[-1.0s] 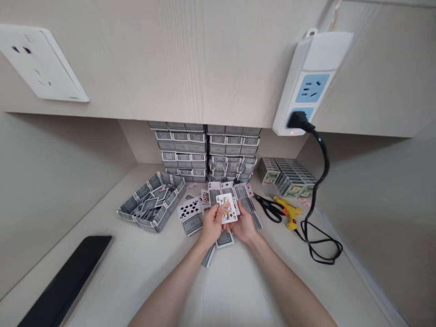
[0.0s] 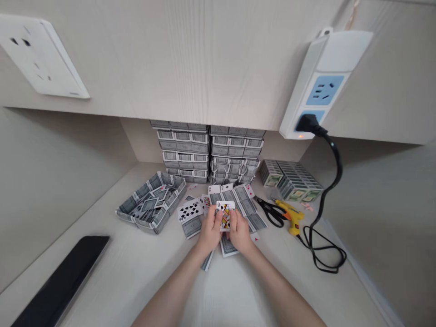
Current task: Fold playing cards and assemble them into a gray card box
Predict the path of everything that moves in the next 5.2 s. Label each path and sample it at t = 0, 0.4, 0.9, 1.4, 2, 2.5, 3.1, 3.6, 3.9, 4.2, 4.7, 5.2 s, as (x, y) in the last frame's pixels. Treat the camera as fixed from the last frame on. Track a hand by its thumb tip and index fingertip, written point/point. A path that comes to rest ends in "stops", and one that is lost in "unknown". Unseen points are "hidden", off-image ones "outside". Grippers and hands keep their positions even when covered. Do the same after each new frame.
folded queen of spades card unit: (225, 216) (224, 216) (223, 218) (223, 219) (223, 219) (223, 219) (224, 222) (224, 224) stops
left hand: (222, 214)/(223, 212) (221, 212)/(222, 209) (218, 211)/(218, 203) (217, 211)/(218, 205) (218, 211)/(219, 206) (217, 211)/(219, 207) (216, 213)/(220, 212) (217, 214)/(220, 215) (217, 214)/(222, 217) (216, 213)/(222, 213) (225, 215)/(225, 212) (222, 214)/(218, 224)
right hand: (232, 213)/(226, 219) (231, 212)/(228, 209) (230, 211)/(227, 209) (229, 211)/(226, 209) (229, 212)/(228, 210) (228, 211)/(228, 209) (230, 213)/(229, 214) (232, 210)/(227, 213) (227, 211)/(221, 225) (227, 212)/(222, 222) (227, 212)/(224, 221) (226, 214)/(225, 225)

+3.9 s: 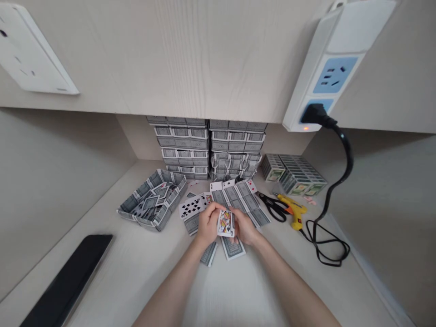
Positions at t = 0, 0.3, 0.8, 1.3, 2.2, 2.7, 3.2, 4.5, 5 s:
folded queen of spades card unit: (226, 223) (225, 222) (226, 221) (225, 222) (225, 204) (223, 204) (224, 210) (221, 212) (222, 213)
left hand: (219, 211)/(224, 213) (218, 209)/(224, 209) (227, 212)/(227, 208) (224, 210)/(220, 220) (228, 207)/(225, 204) (222, 205)/(220, 206) (222, 205)/(220, 206) (217, 207)/(218, 208) (216, 209)/(217, 210)
right hand: (229, 207)/(223, 221) (229, 208)/(225, 218) (229, 209)/(226, 217) (228, 210)/(227, 221) (236, 203)/(233, 211) (232, 206)/(229, 205) (232, 206)/(231, 210) (229, 208)/(227, 209) (229, 208)/(227, 209)

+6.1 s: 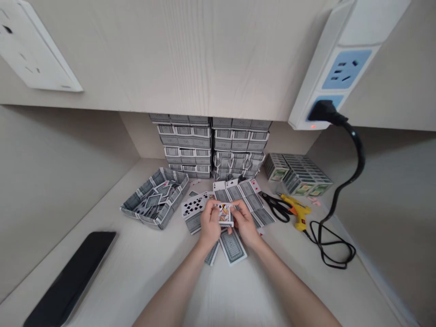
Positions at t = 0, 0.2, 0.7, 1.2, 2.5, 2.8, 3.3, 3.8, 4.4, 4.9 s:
right hand: (230, 208)/(230, 209) (230, 208)/(231, 210) (234, 207)/(229, 206) (229, 207)/(225, 218) (229, 209)/(220, 213) (228, 209)/(221, 215) (224, 213)/(218, 212) (228, 208)/(225, 205) (232, 209)/(226, 210) (232, 209)/(226, 205)

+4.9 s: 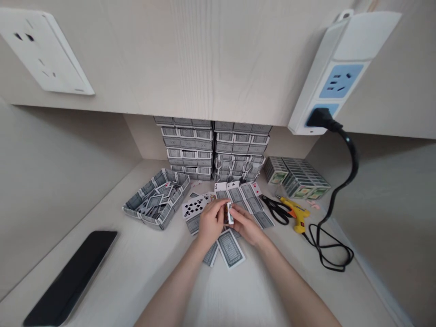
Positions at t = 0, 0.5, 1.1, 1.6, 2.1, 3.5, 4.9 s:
folded queen of spades card unit: (228, 213) (236, 202) (234, 208) (231, 210) (230, 211) (234, 205) (232, 210)
left hand: (223, 208)/(230, 201) (219, 203)/(216, 199) (233, 222)/(230, 220) (230, 221)/(229, 217) (230, 221)/(229, 216) (232, 209)/(232, 203) (230, 219)/(231, 199)
right hand: (233, 210)/(227, 206) (244, 200)/(238, 202) (239, 206)/(236, 202) (233, 208)/(232, 202) (231, 209)/(231, 204) (231, 216)/(235, 196) (235, 208)/(231, 206)

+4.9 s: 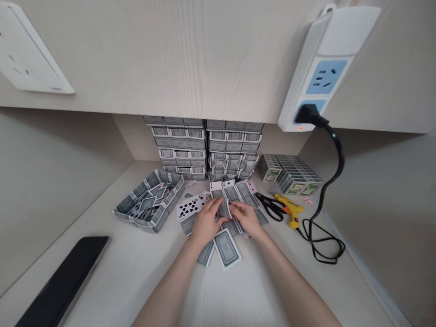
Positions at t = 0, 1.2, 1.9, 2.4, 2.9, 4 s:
left hand: (225, 218)/(225, 198) (222, 215)/(222, 197) (223, 216)/(222, 196) (219, 213)/(220, 194) (221, 215)/(220, 196) (224, 210)/(221, 222)
right hand: (230, 207)/(225, 205) (229, 208)/(224, 207) (229, 207)/(225, 208) (227, 210)/(223, 203) (227, 212)/(221, 208) (233, 202)/(232, 221)

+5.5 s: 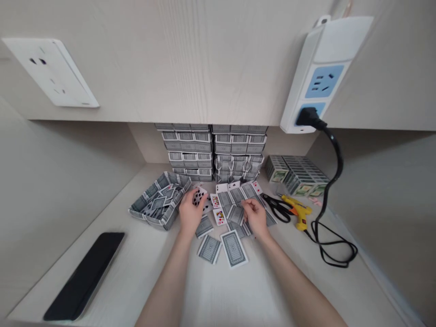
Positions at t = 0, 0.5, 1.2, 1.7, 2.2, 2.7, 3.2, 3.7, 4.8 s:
spades number card: (200, 196) (213, 198) (233, 204) (234, 205) (234, 205) (235, 204) (234, 206) stops
black ten playing card: (205, 207) (205, 207) (205, 207) (204, 204) (201, 197) (200, 197) (199, 197) (200, 195) (220, 207)
left hand: (205, 196)/(200, 190) (214, 198)/(213, 191) (203, 200)/(205, 192) (206, 210)/(201, 200) (206, 201)/(199, 189) (205, 202)/(199, 191) (204, 200)/(197, 189) (205, 198)/(197, 186) (218, 208)/(227, 207)
right hand: (243, 202)/(244, 206) (238, 203)/(232, 210) (239, 203)/(237, 205) (239, 203)/(237, 204) (239, 203)/(238, 203) (240, 202)/(240, 202) (239, 202)/(240, 202) (239, 202)/(240, 202) (237, 204)/(236, 207)

